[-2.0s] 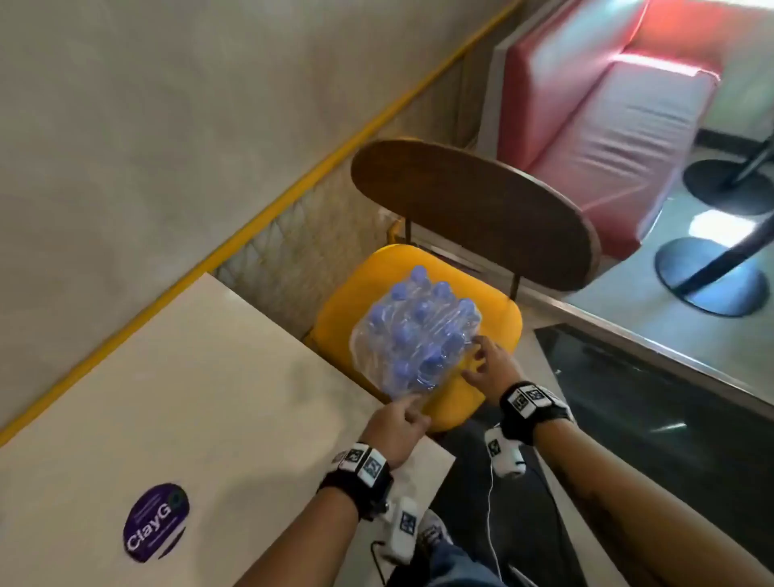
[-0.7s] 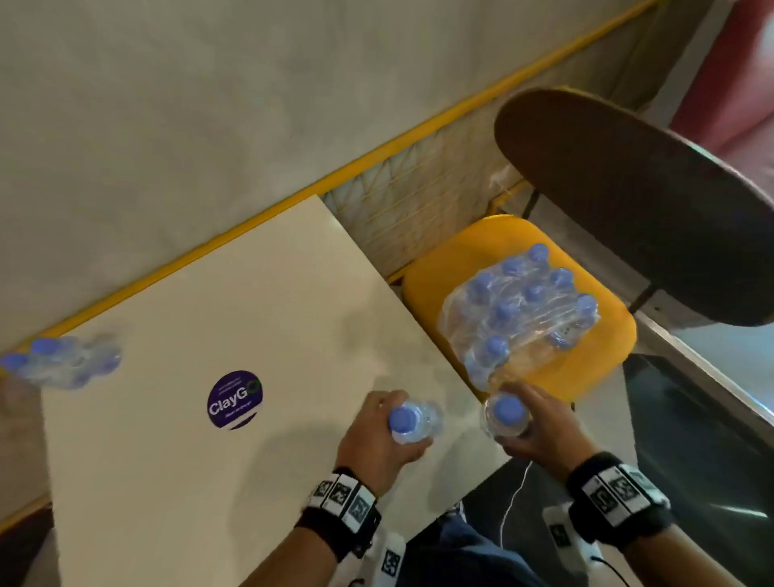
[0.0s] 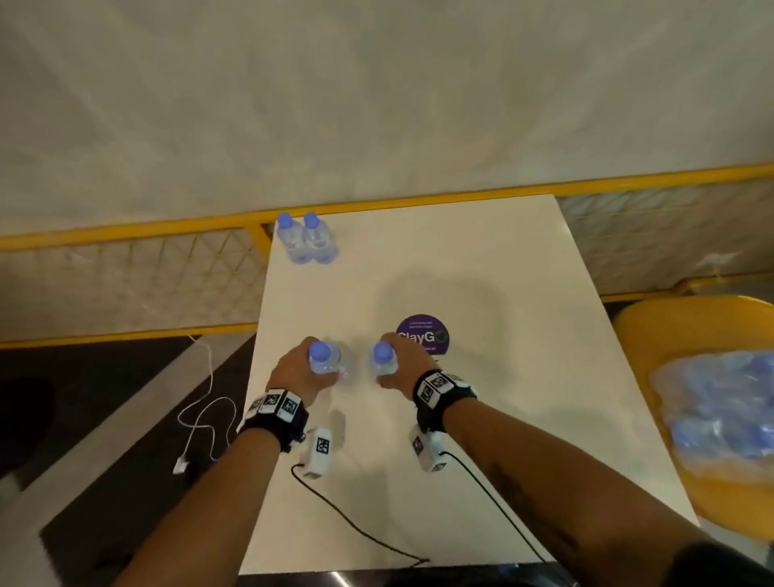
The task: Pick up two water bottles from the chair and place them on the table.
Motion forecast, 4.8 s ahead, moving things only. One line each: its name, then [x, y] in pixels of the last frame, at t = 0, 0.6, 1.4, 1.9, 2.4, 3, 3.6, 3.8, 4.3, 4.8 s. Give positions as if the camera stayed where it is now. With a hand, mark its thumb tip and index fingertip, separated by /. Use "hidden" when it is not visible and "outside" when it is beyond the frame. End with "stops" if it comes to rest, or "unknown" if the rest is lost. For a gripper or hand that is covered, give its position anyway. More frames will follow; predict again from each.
small water bottle with blue cap: [325, 359] [324, 343] stops
small water bottle with blue cap: [383, 359] [354, 339] stops
small water bottle with blue cap: [695, 436] [695, 436] [695, 436] [701, 424] [725, 436] [764, 501] [405, 398] [335, 398] [316, 374] [317, 373]
small water bottle with blue cap: outside outside outside outside outside outside [513, 405] [406, 395] [354, 372] [351, 371]
left hand: [340, 378]/[327, 356] [337, 361]/[322, 344] outside/[770, 492] outside/[750, 450] outside/[735, 446] outside [425, 423]/[407, 397] [354, 419]/[335, 402] [333, 389]/[317, 371] [339, 407]/[309, 414]
right hand: [379, 385]/[384, 355] [350, 363]/[361, 320] outside outside outside outside [503, 434]/[503, 391] [399, 423]/[400, 388] [350, 394]/[360, 366] [370, 401]/[391, 369]

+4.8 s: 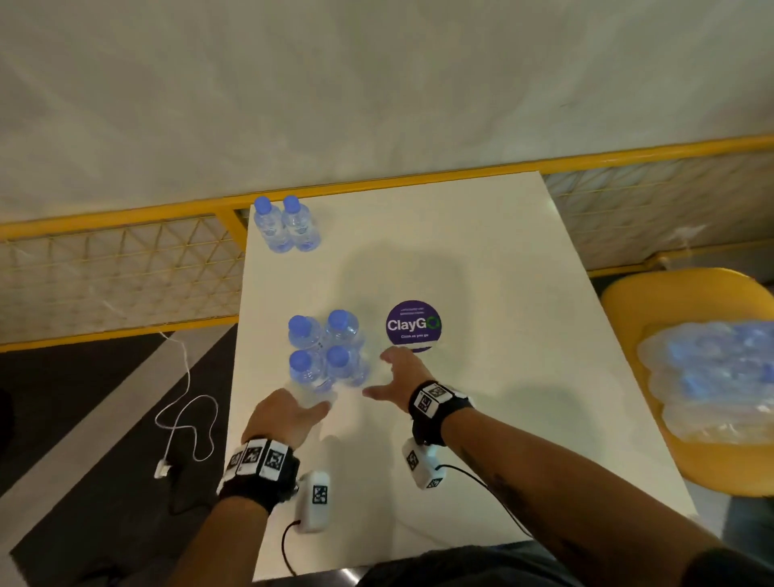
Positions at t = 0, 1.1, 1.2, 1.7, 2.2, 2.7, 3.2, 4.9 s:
small water bottle with blue cap: hidden outside outside outside [555, 339] [388, 321] [382, 324] hidden
small water bottle with blue cap: hidden outside outside outside [696, 419] [422, 359] [385, 359] hidden
small water bottle with blue cap: hidden [747, 339] [747, 339] [747, 339] hidden hidden hidden [707, 342]
left hand: [335, 402]/[302, 411] [773, 431]/[741, 433] outside/[748, 423] [770, 467]/outside [527, 369]/[509, 335] [381, 344]/[377, 310] [364, 339]/[374, 323] [723, 423]/[710, 375]
right hand: [367, 394]/[385, 358] [765, 404]/outside [757, 400]/[761, 395] outside [623, 450]/[637, 408] [402, 386]/[408, 345] [380, 386]/[389, 346] [768, 402]/outside

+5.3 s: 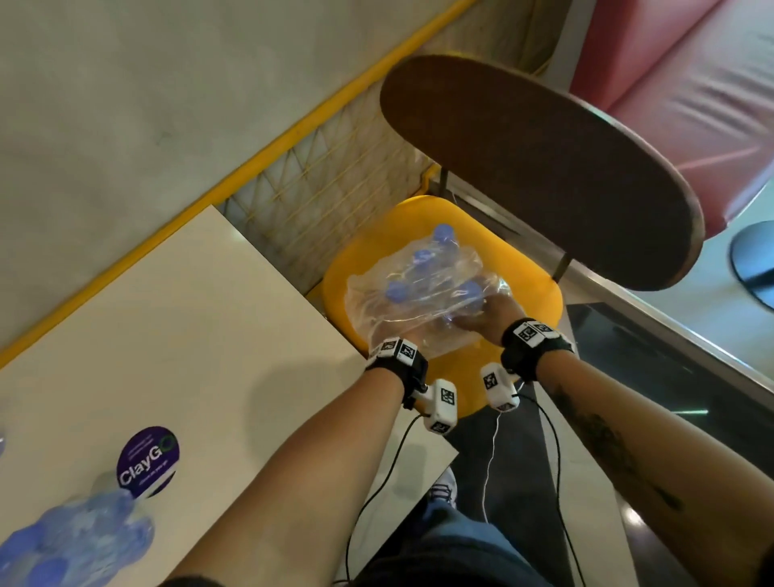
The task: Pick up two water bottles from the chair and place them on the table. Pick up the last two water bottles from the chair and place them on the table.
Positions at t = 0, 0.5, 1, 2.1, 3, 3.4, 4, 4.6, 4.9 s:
small water bottle with blue cap: [397, 300] [438, 397] [114, 474] [130, 471] [121, 487] stops
small water bottle with blue cap: [469, 298] [474, 359] [239, 510] [119, 528] [141, 517] stops
small water bottle with blue cap: [422, 265] [422, 265] [422, 265] [422, 265] [422, 265] [422, 265] [444, 270] [445, 337] [441, 371]
small water bottle with blue cap: [443, 242] [443, 242] [443, 242] [443, 242] [443, 242] [443, 242] [456, 235] [449, 275] [455, 302]
clear plastic pack wrap: [421, 294] [421, 294] [421, 294] [421, 294] [436, 311] [427, 300] [432, 279] [431, 304] [430, 299]
left hand: [428, 354]/[417, 333] [449, 420]/[438, 379] [96, 514]/[70, 491] [94, 513]/[82, 496] [458, 431]/[442, 375] [454, 336]/[450, 340] [462, 281]/[456, 293] [453, 344]/[448, 343] [455, 389]/[446, 353]
right hand: [457, 324]/[470, 302] [471, 390]/[468, 354] [226, 553]/[228, 495] [108, 571]/[113, 532] [464, 346]/[469, 334] [462, 312]/[461, 283] [450, 283]/[459, 292] [458, 309]/[461, 300] [456, 327]/[457, 300]

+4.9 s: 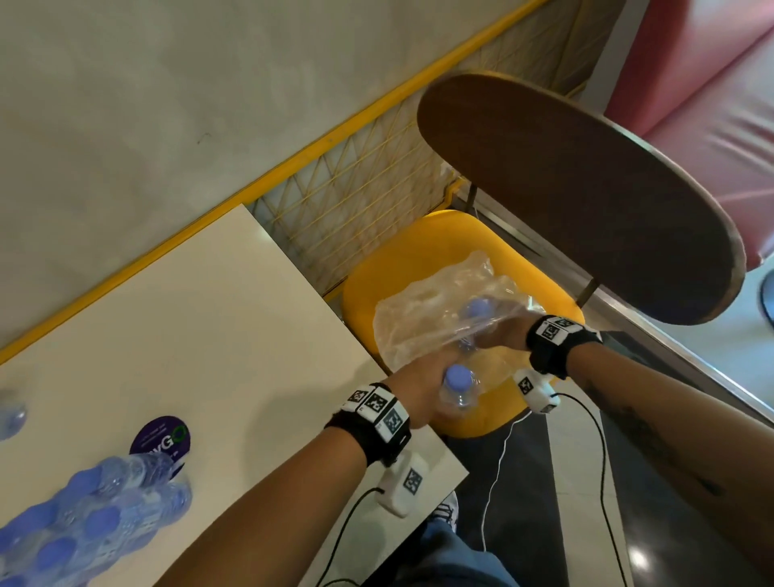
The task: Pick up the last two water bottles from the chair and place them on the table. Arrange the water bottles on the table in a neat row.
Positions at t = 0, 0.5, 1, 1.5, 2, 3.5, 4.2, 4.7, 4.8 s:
small water bottle with blue cap: [458, 387] [317, 439] [142, 438] [154, 441] [159, 443] hidden [171, 446] stops
small water bottle with blue cap: [478, 320] [468, 412] [221, 494] [172, 482] [165, 489] [179, 482] stops
clear plastic pack wrap: [450, 313] [477, 331] [477, 331] [477, 331] [477, 331] hidden hidden hidden hidden
left hand: [473, 408]/[466, 369] [308, 483]/[301, 440] [130, 488]/[125, 454] [129, 491]/[131, 463] [131, 491]/[128, 472] outside outside outside outside
right hand: [477, 345]/[479, 317] [465, 450]/[454, 396] [221, 536]/[211, 485] [157, 520]/[171, 484] [154, 523]/[162, 493] outside outside outside outside

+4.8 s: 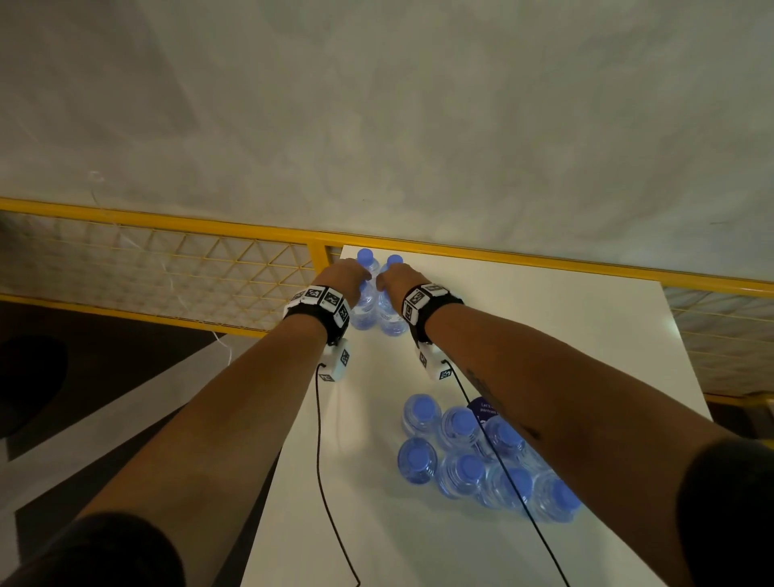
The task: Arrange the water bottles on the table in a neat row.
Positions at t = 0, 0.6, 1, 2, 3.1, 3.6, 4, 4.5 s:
small water bottle with blue cap: [391, 312] [393, 309] [410, 308] stops
small water bottle with blue cap: [421, 414] [421, 414] [424, 414] [440, 345] [423, 312] [435, 313] stops
small water bottle with blue cap: [417, 460] [417, 460] [415, 458] [433, 262] [426, 268] [439, 276] stops
small water bottle with blue cap: [458, 427] [458, 427] [458, 427] [458, 427] [458, 427] [458, 427] [464, 422] [458, 408]
left hand: [356, 285]/[366, 277] [353, 286]/[366, 260] [432, 476]/[425, 449] [440, 246]/[428, 242] [418, 266]/[416, 271] [434, 281]/[433, 268] [484, 473]/[479, 446] [469, 391]/[468, 377]
right hand: [376, 284]/[380, 284] [385, 301]/[386, 281] [445, 421]/[428, 414] [441, 339]/[443, 326] [418, 295]/[428, 279] [450, 338]/[456, 329] [520, 444]/[521, 443] [520, 414]/[517, 402]

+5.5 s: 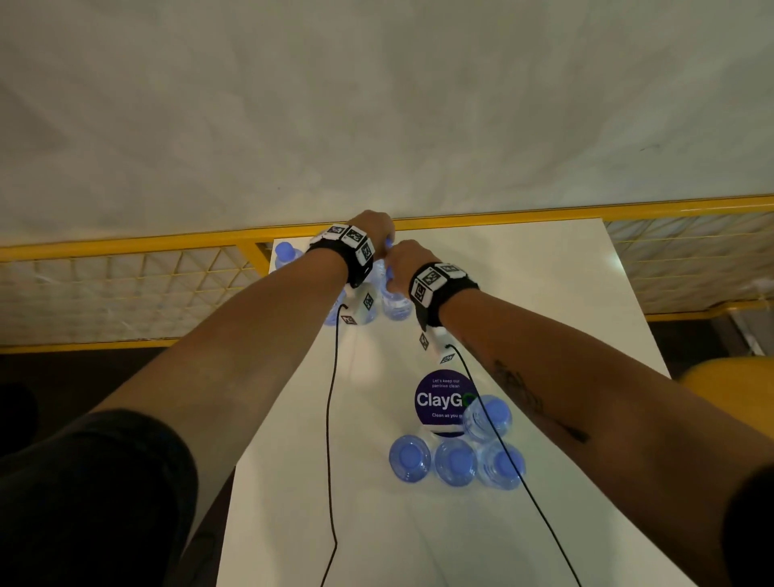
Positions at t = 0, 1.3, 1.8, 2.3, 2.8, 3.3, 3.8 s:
small water bottle with blue cap: [410, 459] [416, 464] [411, 322] [423, 253] [418, 250] [422, 253] [427, 257]
small water bottle with blue cap: [456, 461] [444, 467] [440, 408] [434, 303] [422, 295] stops
left hand: [380, 249]/[382, 254] [412, 469]/[418, 453] [409, 306]/[397, 304] [417, 245]/[413, 246] [414, 244]/[409, 249] [448, 262]/[451, 241] [491, 423]/[496, 417]
right hand: [394, 286]/[397, 270] [467, 493]/[449, 469] [454, 394]/[451, 385] [438, 292]/[439, 285] [424, 276]/[424, 267] [452, 328]/[457, 306] [509, 480]/[495, 454]

